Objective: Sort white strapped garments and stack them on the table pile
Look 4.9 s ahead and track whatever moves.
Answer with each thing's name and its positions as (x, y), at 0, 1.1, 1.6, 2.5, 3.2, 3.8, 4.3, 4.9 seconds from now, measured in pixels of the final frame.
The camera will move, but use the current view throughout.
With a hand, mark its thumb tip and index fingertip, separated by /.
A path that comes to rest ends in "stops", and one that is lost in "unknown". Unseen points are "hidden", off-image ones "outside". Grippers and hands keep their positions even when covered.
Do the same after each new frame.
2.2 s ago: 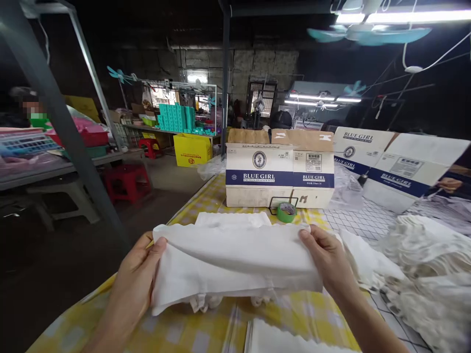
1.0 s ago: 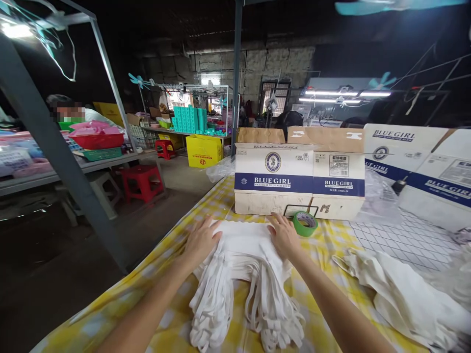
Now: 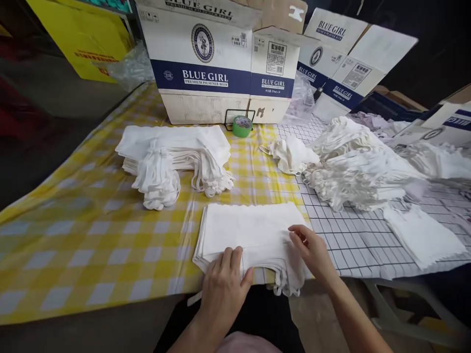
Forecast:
white strapped camisole top: (252, 235) (259, 238) (260, 234) (263, 239) (269, 243) (262, 242) (256, 241) (256, 237)
left hand: (247, 266)/(243, 253) (241, 236)/(244, 239) (238, 227)/(237, 232) (240, 237)/(238, 238) (246, 271)/(241, 254) (216, 219)/(207, 213) (212, 215)/(211, 207) (214, 215)/(211, 214)
right hand: (291, 234)/(288, 232) (296, 240)/(288, 239) (290, 226)/(285, 229) (297, 234)/(294, 235) (329, 272)/(321, 274) (316, 229)/(312, 226) (298, 213)/(295, 210) (297, 210)/(294, 209)

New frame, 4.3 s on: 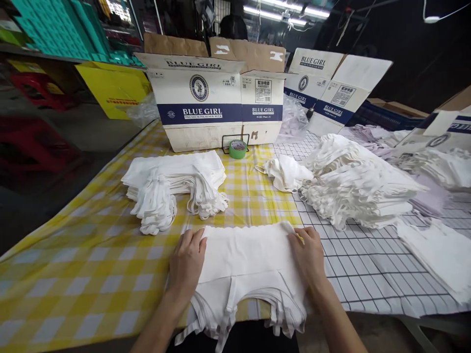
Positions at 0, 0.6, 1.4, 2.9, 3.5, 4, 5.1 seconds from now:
white strapped camisole top: (247, 267) (246, 263) (226, 248) (175, 173) (176, 172) (177, 166) (177, 166)
white strapped camisole top: hidden hidden (234, 284) (234, 284) (234, 284) (234, 284) (259, 280)
left hand: (204, 238)/(204, 230) (206, 239)/(204, 237) (124, 252)/(130, 247) (130, 164)/(135, 158) (148, 169)/(155, 165) (137, 219)/(141, 207) (209, 254)/(209, 243)

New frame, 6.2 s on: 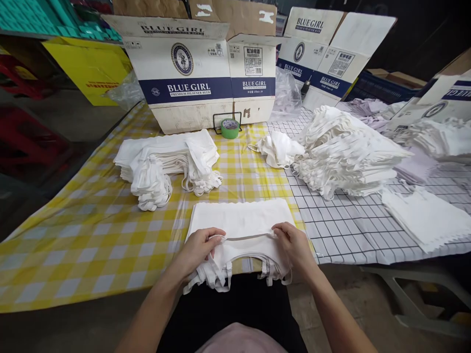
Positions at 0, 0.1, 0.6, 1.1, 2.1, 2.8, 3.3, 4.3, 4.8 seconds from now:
left hand: (223, 238)/(225, 236) (222, 233)/(224, 235) (221, 235)/(221, 236) (209, 262)/(212, 252) (218, 263)/(218, 252) (214, 265)/(215, 255) (195, 220)/(191, 216) (198, 210)/(198, 211) (176, 205)/(180, 207)
right hand: (278, 229)/(273, 232) (277, 226)/(273, 229) (278, 225)/(275, 229) (280, 231)/(278, 231) (301, 251)/(299, 252) (299, 253)/(296, 255) (289, 211)/(291, 210) (282, 205)/(281, 206) (289, 192)/(291, 194)

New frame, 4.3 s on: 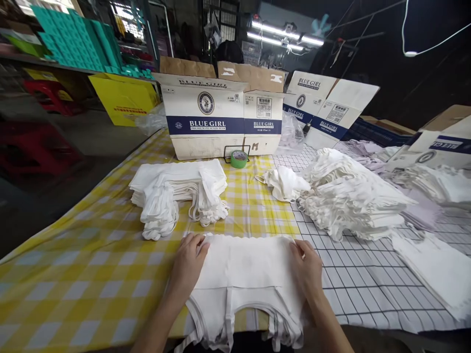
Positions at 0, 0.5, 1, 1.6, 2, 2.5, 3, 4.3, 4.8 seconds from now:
white strapped camisole top: (248, 275) (251, 264) (198, 219) (182, 182) (183, 182) (186, 180) (193, 173) stops
white strapped camisole top: hidden hidden (228, 249) (228, 249) (228, 249) (228, 249) (228, 249) (266, 266) (272, 269)
left hand: (206, 243)/(205, 243) (189, 239)/(191, 240) (101, 207)/(109, 200) (136, 163)/(138, 163) (140, 164)/(138, 159) (159, 173)/(164, 168) (149, 214)/(152, 201) unknown
right hand: (293, 245)/(292, 246) (303, 234)/(303, 235) (254, 184)/(255, 185) (209, 157)/(210, 161) (214, 161)/(215, 163) (202, 168)/(200, 163) (243, 198)/(239, 194) (288, 305)/(289, 298) (296, 305)/(294, 289)

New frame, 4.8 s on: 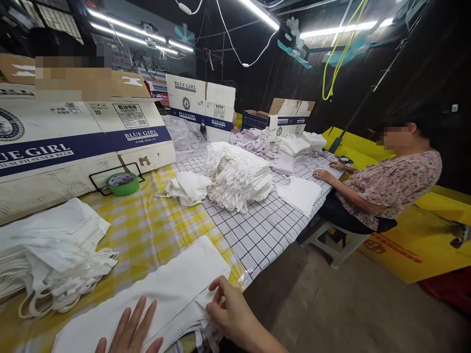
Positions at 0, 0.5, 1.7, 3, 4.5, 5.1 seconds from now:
white strapped camisole top: (155, 309) (154, 314) (134, 343) (141, 328) (140, 339) (136, 338)
right hand: (214, 309)/(209, 295) (243, 302)/(239, 303) (202, 263)/(204, 247) (196, 280)/(194, 287) (225, 303)/(223, 300) (209, 254)/(211, 250)

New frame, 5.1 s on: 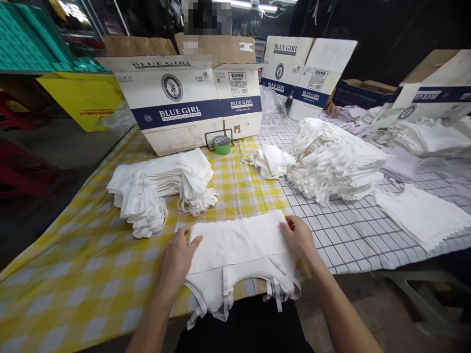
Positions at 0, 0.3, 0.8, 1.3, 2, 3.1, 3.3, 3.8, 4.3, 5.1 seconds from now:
white strapped camisole top: (240, 253) (238, 255) (239, 253) (237, 254) (239, 251) (140, 204) (134, 187) (157, 175) stops
left hand: (199, 235)/(191, 233) (195, 235)/(190, 237) (197, 235)/(192, 239) (195, 232)/(196, 232) (196, 237)/(203, 235) (30, 222)/(56, 212) (19, 190)/(37, 184) (111, 173)/(108, 167) (112, 174)/(116, 170) (108, 181)/(110, 178)
right hand: (285, 223)/(285, 220) (283, 223)/(282, 219) (282, 224)/(281, 220) (278, 222)/(281, 219) (276, 220)/(282, 212) (213, 167)/(219, 151) (199, 142)/(205, 131) (193, 154)/(192, 150) (195, 154)/(192, 149) (195, 157)/(195, 153)

